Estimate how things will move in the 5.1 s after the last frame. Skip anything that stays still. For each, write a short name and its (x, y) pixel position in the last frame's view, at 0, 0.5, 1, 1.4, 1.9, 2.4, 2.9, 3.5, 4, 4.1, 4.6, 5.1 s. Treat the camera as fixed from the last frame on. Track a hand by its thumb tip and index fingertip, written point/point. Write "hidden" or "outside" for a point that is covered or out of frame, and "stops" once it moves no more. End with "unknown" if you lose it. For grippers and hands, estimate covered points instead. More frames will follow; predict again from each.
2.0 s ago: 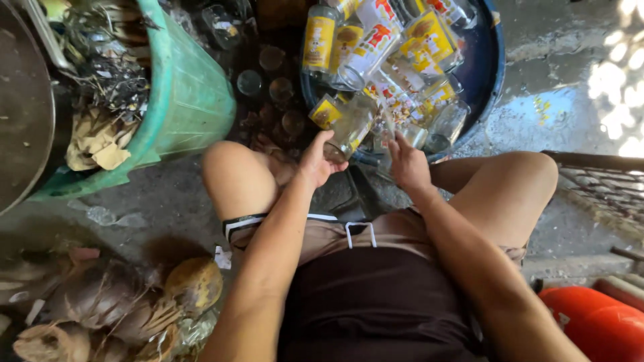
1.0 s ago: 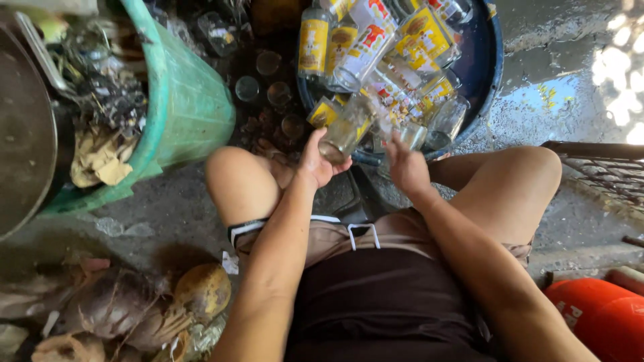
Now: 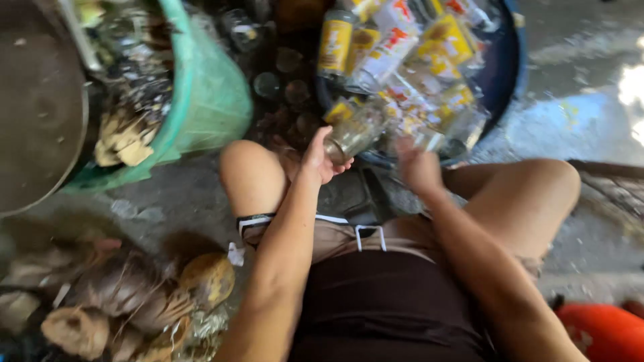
long knife: (396, 125) (449, 62) (474, 56) (574, 20) (634, 18) outside outside outside (624, 2) (626, 2) (572, 28) (411, 127)
clear glass jar with yellow label remnants: (355, 133) (272, 119) (272, 114) (279, 103) stops
glass jar with white, red and yellow label: (473, 12) (473, 12) (473, 12) (473, 12) (473, 12) hidden hidden outside outside outside (417, 76) (382, 111)
left hand: (333, 125)/(345, 144) (272, 105)/(261, 120) (292, 114)/(274, 121) (289, 118)/(263, 111) (395, 62)/(388, 30) (470, 39)/(468, 10) (505, 61)/(505, 54) (467, 41)/(492, 10) (452, 11)/outside (458, 3)/outside (393, 89)/(373, 62) (378, 112)/(357, 100)
right hand: (396, 147)/(398, 144) (446, 101)/(436, 114) (461, 97)/(450, 109) (581, 17)/(548, 61) (625, 24)/(601, 37) (583, 23)/(611, 11) (579, 11)/(595, 7) (599, 19)/(605, 17) (607, 15)/(613, 12) (609, 14)/(616, 7) (561, 48)/(543, 46) (410, 148)/(413, 138)

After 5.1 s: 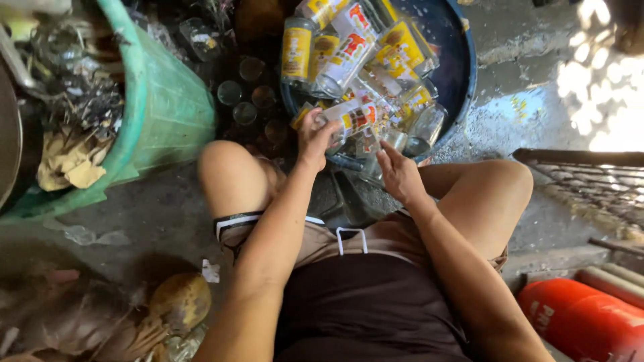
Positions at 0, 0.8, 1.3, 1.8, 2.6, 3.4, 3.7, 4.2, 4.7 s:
long knife: (376, 133) (383, 119) (371, 130) (364, 136) (368, 137) (382, 113) (362, 130) (388, 119) (389, 123)
left hand: (343, 120)/(322, 108) (352, 146)/(329, 119) (351, 143)/(325, 127) (356, 146)/(333, 123) (352, 148)/(331, 121) (351, 143)/(332, 132) (349, 143)/(329, 134) (352, 131)/(322, 114) (352, 140)/(324, 116)
right hand: (377, 153)/(379, 143) (376, 140)/(379, 129) (364, 148)/(374, 160) (371, 170)/(374, 167) (370, 162)/(373, 163) (389, 153)/(382, 137) (361, 157)/(376, 172) (390, 142)/(391, 140) (392, 144)/(393, 139)

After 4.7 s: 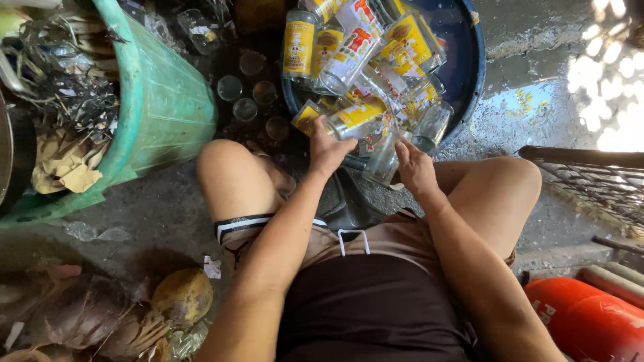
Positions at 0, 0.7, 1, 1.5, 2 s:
long knife: (394, 123) (391, 123) (405, 68) (390, 61) (399, 81)
glass jar with white, red and yellow label: (356, 117) (359, 115) (363, 113) (357, 109) (349, 102)
left hand: (356, 140)/(327, 115) (355, 143)/(329, 116) (357, 140)/(335, 109) (347, 135)/(332, 93) (299, 115)/(281, 85)
right hand: (397, 145)/(398, 138) (395, 157)/(395, 153) (393, 112)/(411, 95) (400, 104)/(399, 87) (414, 114)/(414, 101)

